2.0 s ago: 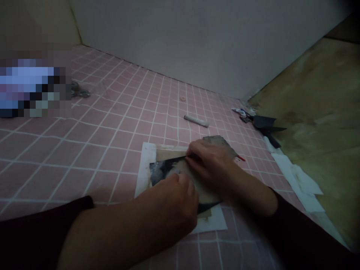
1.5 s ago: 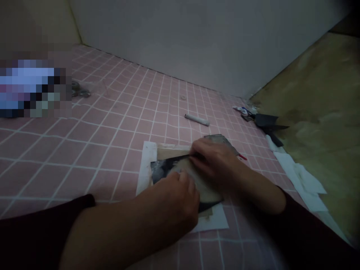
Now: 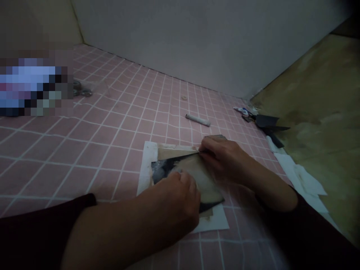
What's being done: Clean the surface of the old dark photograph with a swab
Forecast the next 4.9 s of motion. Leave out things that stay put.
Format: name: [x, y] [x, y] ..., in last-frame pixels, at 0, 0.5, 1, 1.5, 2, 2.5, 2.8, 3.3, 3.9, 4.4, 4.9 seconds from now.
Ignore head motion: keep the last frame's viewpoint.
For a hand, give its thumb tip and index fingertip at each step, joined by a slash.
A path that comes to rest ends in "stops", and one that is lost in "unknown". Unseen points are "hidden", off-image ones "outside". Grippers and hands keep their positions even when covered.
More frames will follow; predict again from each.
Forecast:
right hand: [197, 154]/[198, 159] [193, 157]/[192, 162] [196, 154]/[197, 159] [188, 157]/[186, 161] [191, 157]/[191, 159] [191, 155]/[191, 160] [198, 152]/[199, 153] [200, 149]/[199, 150] [192, 152]/[192, 157] [194, 156]/[195, 160] [196, 153]/[196, 157]

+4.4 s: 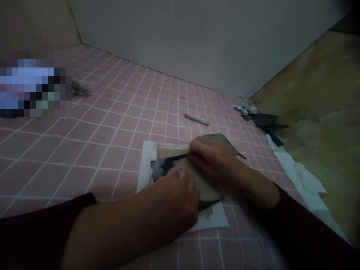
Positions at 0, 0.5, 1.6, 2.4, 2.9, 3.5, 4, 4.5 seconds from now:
right hand: [193, 156]/[195, 160] [196, 153]/[196, 157] [190, 154]/[191, 159] [188, 155]/[189, 160] [195, 153]/[194, 157] [189, 154]/[188, 159] [196, 153]/[196, 158] [196, 152]/[196, 157]

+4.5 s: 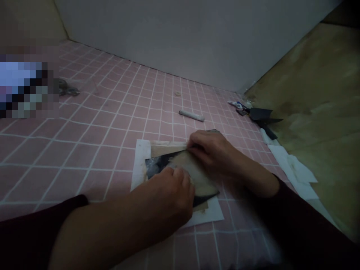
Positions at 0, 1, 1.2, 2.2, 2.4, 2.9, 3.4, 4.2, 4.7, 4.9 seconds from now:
left hand: [182, 197]/[180, 194] [182, 196]/[185, 186] [182, 195]/[183, 189] [182, 195]/[185, 187] [183, 195]/[182, 190] stops
right hand: [191, 148]/[190, 153] [193, 147]/[192, 151] [193, 147]/[193, 151] [195, 148]/[194, 152] [190, 150]/[189, 155] [190, 148]/[190, 148] [181, 152]/[181, 157] [181, 152]/[182, 158] [189, 148]/[187, 153] [180, 151]/[179, 157]

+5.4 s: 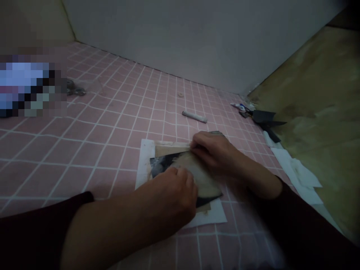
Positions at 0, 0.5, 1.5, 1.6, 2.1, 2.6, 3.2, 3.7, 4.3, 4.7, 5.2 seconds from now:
right hand: [191, 151]/[190, 155] [186, 152]/[187, 157] [191, 149]/[190, 154] [186, 150]/[185, 157] [197, 149]/[196, 153] [188, 150]/[186, 155] [191, 149]/[191, 153] [189, 148]/[188, 154] [195, 148]/[194, 151] [194, 149]/[194, 152] [186, 151]/[183, 156]

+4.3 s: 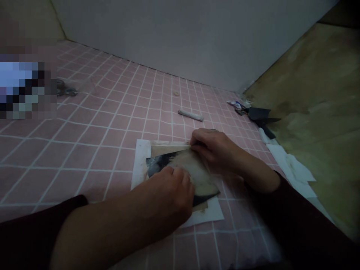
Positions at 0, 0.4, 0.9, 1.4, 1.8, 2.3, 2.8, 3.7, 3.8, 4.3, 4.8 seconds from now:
small pale swab: hidden hidden hidden hidden hidden [190, 142] [191, 148] [188, 151] [186, 155] [188, 154] hidden
left hand: [182, 195]/[182, 190] [183, 194]/[182, 190] [182, 194]/[179, 192] [183, 194]/[182, 189] [183, 194]/[181, 192] [184, 194]/[185, 186] [183, 194]/[185, 188] [181, 195]/[179, 193] [181, 196]/[180, 194] [180, 206]/[183, 188] [182, 210]/[182, 186]
right hand: [191, 147]/[190, 150] [190, 147]/[191, 151] [182, 151]/[179, 156] [190, 147]/[188, 152] [193, 147]/[193, 151] [195, 144]/[196, 145] [192, 147]/[187, 145] [191, 153]/[189, 152] [191, 157]/[188, 156] [193, 157]/[191, 158] [189, 165]/[187, 170]

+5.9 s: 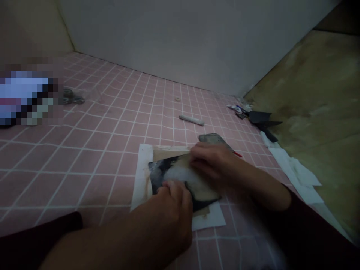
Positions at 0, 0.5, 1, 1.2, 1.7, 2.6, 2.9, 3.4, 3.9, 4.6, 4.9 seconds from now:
left hand: [183, 216]/[180, 196] [180, 216]/[179, 197] [180, 212]/[177, 198] [180, 212]/[178, 198] [178, 214]/[174, 203] [180, 213]/[175, 204] [178, 211]/[168, 212] [176, 210]/[168, 215] [175, 209]/[167, 214] [175, 212]/[172, 203] [178, 210]/[170, 207]
right hand: [192, 164]/[194, 170] [191, 161]/[190, 164] [189, 165]/[188, 171] [190, 162]/[190, 167] [189, 166]/[189, 170] [192, 161]/[193, 162] [191, 161]/[196, 165] [188, 161]/[191, 169] [189, 163]/[189, 167] [191, 163]/[191, 169] [188, 164]/[186, 168]

